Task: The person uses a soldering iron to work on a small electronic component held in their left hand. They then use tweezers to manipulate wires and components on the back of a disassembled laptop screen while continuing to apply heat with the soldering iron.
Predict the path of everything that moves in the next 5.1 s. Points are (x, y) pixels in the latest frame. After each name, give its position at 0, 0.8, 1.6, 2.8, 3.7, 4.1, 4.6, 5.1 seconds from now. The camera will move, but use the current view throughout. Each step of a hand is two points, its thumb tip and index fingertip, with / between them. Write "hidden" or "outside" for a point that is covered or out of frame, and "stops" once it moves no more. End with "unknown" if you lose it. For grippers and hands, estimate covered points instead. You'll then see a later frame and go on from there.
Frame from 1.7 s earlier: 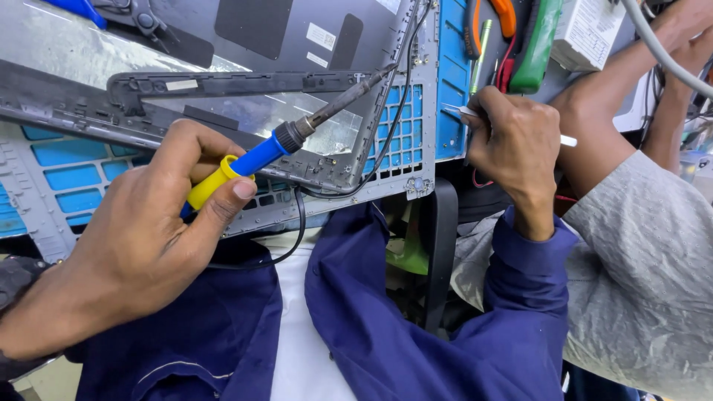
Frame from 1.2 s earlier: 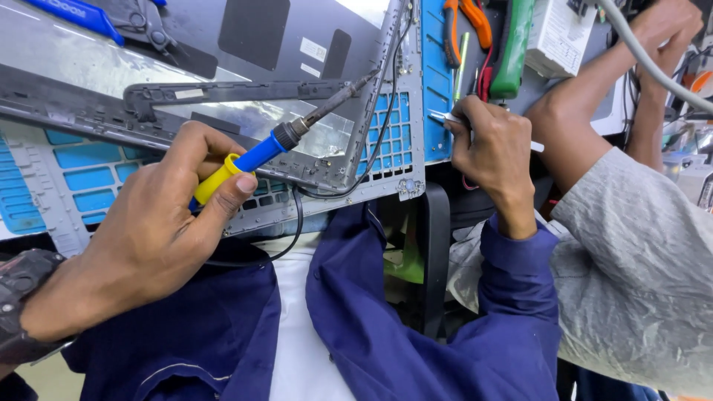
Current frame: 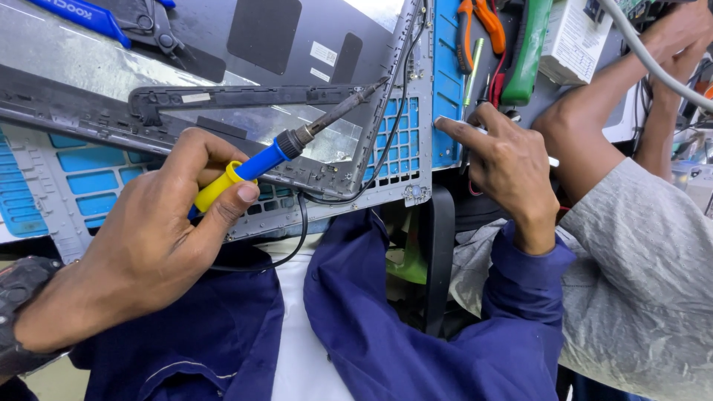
blue and yellow soldering iron: (281, 149) (279, 154) (284, 175) (283, 180) (283, 184) (290, 177) (292, 180) (292, 183)
metal tweezers: (479, 133) (504, 174) (412, 154) (411, 157) (421, 159) (413, 166) stops
left hand: (254, 189)/(242, 171) (255, 192)/(243, 181) (267, 211)/(255, 197) (261, 219)/(248, 201) (262, 227)/(248, 202) (255, 216)/(252, 199) (255, 226)/(252, 213) (257, 232)/(261, 221)
right hand: (487, 142)/(441, 118) (514, 180)/(511, 179) (404, 150)/(406, 142) (405, 152)/(406, 156) (411, 152)/(420, 158) (404, 163)/(416, 166) (408, 158)/(416, 162) (404, 160)/(412, 168)

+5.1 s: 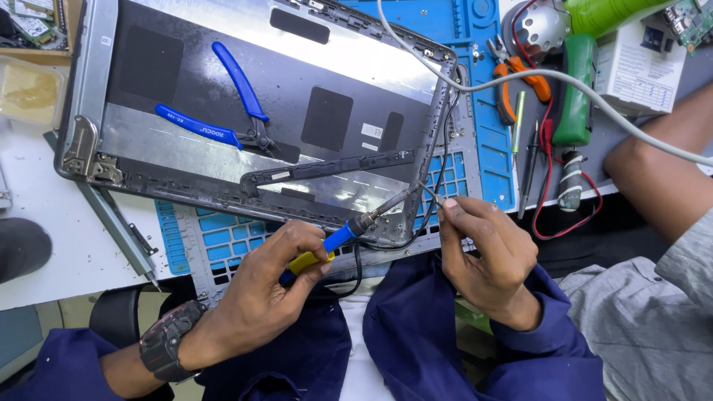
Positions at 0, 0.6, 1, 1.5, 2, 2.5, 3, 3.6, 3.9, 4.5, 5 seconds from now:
metal tweezers: (450, 211) (453, 206) (451, 205) (459, 208) (459, 206) (468, 211) (468, 209) (466, 214) (466, 214) (470, 216) (474, 213)
left hand: (323, 269)/(325, 260) (322, 264)/(329, 261) (319, 266)/(331, 259) (320, 262)/(321, 247) (324, 261)/(325, 246) (323, 263)/(325, 249) (317, 258)/(323, 248) (318, 258)/(325, 250) stops
right hand: (442, 206)/(450, 213) (446, 202)/(453, 209) (446, 201)/(449, 206) (454, 205)/(460, 206) (453, 201)/(457, 201) (463, 204)/(468, 207) (461, 203)/(466, 204) (458, 208)/(464, 205) (459, 207)/(463, 208) (463, 213)/(468, 193) (470, 209)/(472, 199)

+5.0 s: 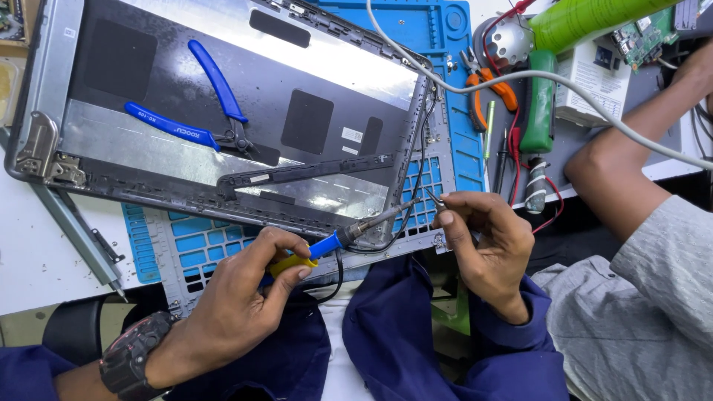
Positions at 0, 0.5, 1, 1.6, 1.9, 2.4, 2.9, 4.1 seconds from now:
metal tweezers: (449, 214) (440, 225) (468, 207) (426, 224) (444, 209) (424, 222) (427, 221) (454, 198)
left hand: (306, 271)/(308, 255) (302, 269)/(307, 252) (301, 269)/(304, 251) (308, 277)/(310, 270) stops
right hand: (445, 210)/(447, 201) (435, 221)/(439, 214) (467, 199)/(472, 199) (424, 220)/(417, 207) (441, 205)/(443, 205) (422, 220)/(418, 211) (423, 218)/(423, 215) (456, 197)/(458, 196)

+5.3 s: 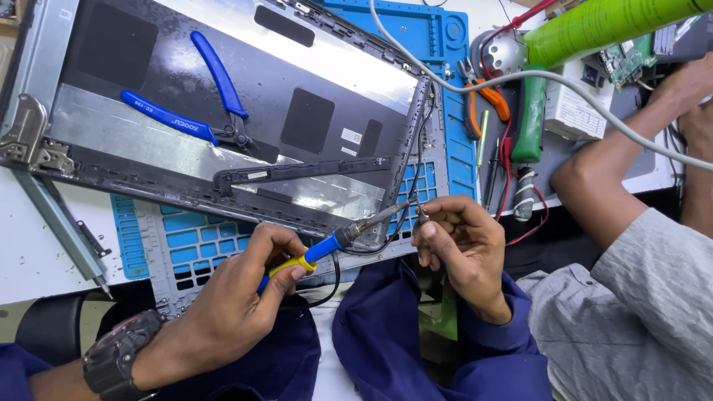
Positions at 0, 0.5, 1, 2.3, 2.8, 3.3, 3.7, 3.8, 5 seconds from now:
metal tweezers: (426, 222) (467, 198) (421, 222) (453, 202) (430, 220) (465, 197) (425, 222) (425, 220) (439, 205)
left hand: (300, 269)/(303, 253) (300, 273)/(302, 258) (308, 281)/(306, 261) (301, 285)/(303, 264) (294, 261)/(302, 246) (291, 260)/(306, 249) (297, 264)/(306, 244) (300, 270)/(307, 245) (303, 273)/(305, 244)
right hand: (427, 223)/(425, 213) (468, 196)/(470, 198) (422, 223)/(420, 213) (454, 202)/(454, 203) (431, 219)/(429, 213) (464, 198)/(465, 198) (428, 221)/(423, 215) (425, 219)/(423, 215) (442, 205)/(439, 203)

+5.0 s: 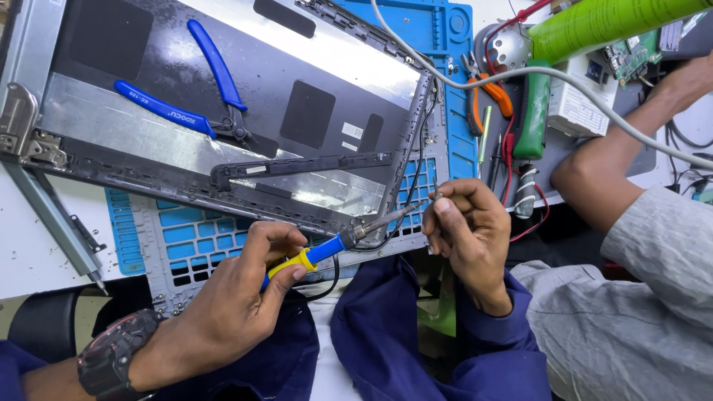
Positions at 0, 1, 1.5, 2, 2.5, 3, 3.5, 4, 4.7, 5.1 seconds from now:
metal tweezers: (439, 200) (437, 213) (433, 216) (435, 211) (431, 218) (455, 208) (431, 216) (437, 213) (424, 214) (449, 198)
left hand: (301, 270)/(303, 240) (302, 271)/(292, 232) (302, 273)/(292, 229) (303, 273)/(294, 231) (302, 274)/(292, 231) (302, 276)/(292, 234) (302, 274)/(293, 233) (299, 270)/(290, 229) (301, 272)/(294, 234) (297, 273)/(295, 235)
right hand: (442, 201)/(439, 198) (438, 211)/(435, 204) (434, 215)/(431, 206) (434, 209)/(432, 205) (431, 217)/(428, 209) (457, 207)/(455, 204) (430, 216)/(428, 209) (437, 213)/(436, 202) (422, 214)/(422, 205) (452, 198)/(449, 194)

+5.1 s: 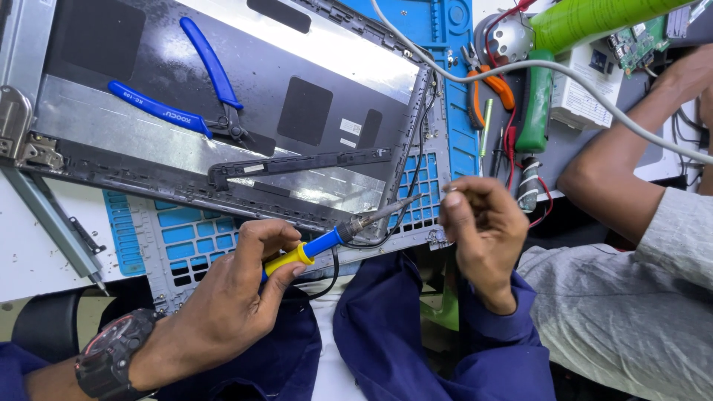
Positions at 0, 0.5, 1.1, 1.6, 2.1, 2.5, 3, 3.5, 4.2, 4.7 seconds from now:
blue and yellow soldering iron: (338, 235) (334, 233) (338, 238) (338, 238) (337, 236) (340, 237) (337, 238) (334, 238) (320, 230) (322, 228)
metal tweezers: (450, 194) (430, 206) (459, 197) (422, 211) (434, 206) (426, 211) (431, 213) (505, 192) (499, 164) (510, 134)
left hand: (298, 271)/(294, 233) (296, 266)/(294, 233) (297, 269)/(299, 242) (294, 265)/(300, 243) (298, 269)/(295, 238) (307, 277)/(294, 235) (304, 278)/(289, 234) (304, 276)/(288, 241) (298, 273)/(284, 247) (298, 274)/(283, 247)
right hand: (453, 193)/(450, 190) (429, 207)/(427, 196) (460, 195)/(459, 194) (423, 211)/(420, 205) (434, 205)/(432, 198) (425, 209)/(424, 206) (433, 212)/(432, 202) (508, 191)/(507, 187) (494, 164)/(501, 158) (498, 151)/(496, 141)

